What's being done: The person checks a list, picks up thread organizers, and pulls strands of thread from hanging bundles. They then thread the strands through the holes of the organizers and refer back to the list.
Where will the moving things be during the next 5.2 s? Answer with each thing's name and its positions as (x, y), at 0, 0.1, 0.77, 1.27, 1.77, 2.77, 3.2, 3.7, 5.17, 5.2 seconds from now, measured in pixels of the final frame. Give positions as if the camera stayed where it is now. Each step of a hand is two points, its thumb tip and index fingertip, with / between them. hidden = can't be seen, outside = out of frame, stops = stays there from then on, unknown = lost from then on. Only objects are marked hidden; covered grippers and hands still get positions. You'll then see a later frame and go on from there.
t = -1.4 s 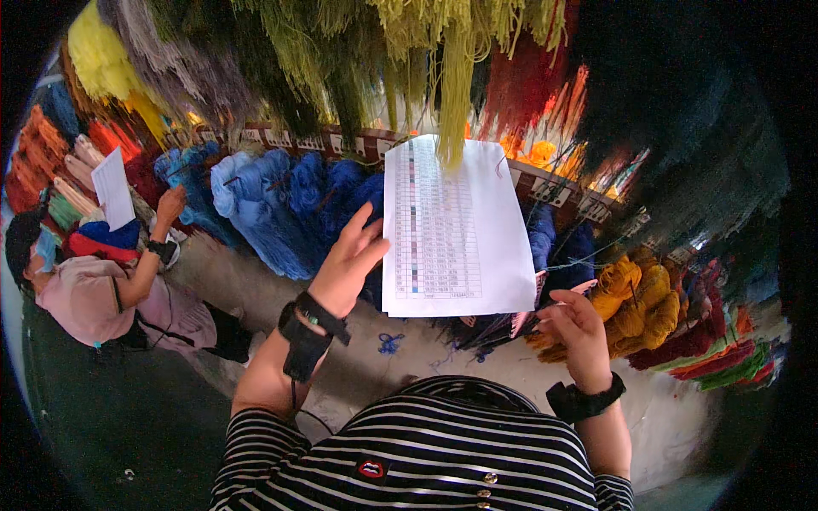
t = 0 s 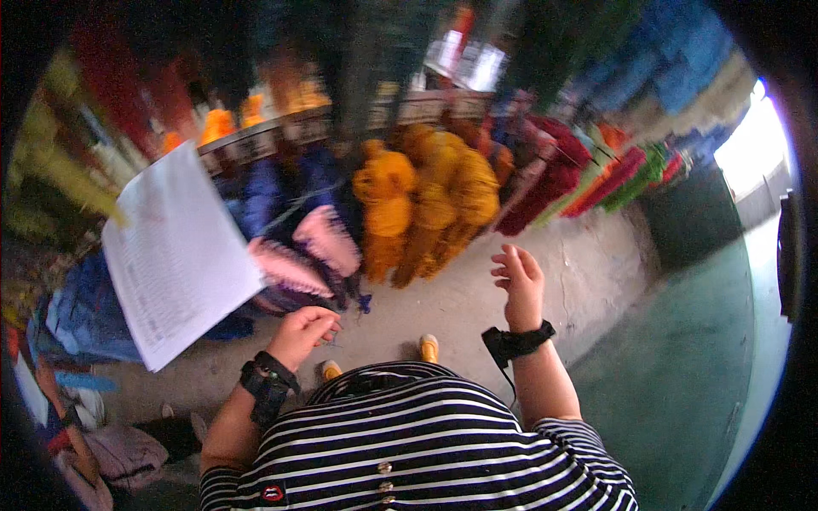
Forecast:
brown thread strand: hidden hidden hidden hidden hidden hidden hidden (555, 197) (560, 218) (561, 218)
left hand: (331, 319)/(338, 320) (391, 310)/(397, 311) (557, 238)/(553, 238) (556, 220)/(553, 217) (531, 209)/(516, 195) (554, 201)/(545, 187) (548, 207)/(537, 191) stops
right hand: (513, 249)/(504, 247) (554, 248)/(546, 246) (566, 206)/(560, 200) (551, 188)/(541, 183) (539, 208)/(537, 204) (563, 208)/(565, 201) (564, 197)/(565, 190) (557, 196)/(560, 191) (566, 217)/(565, 219) (566, 217)/(565, 220)

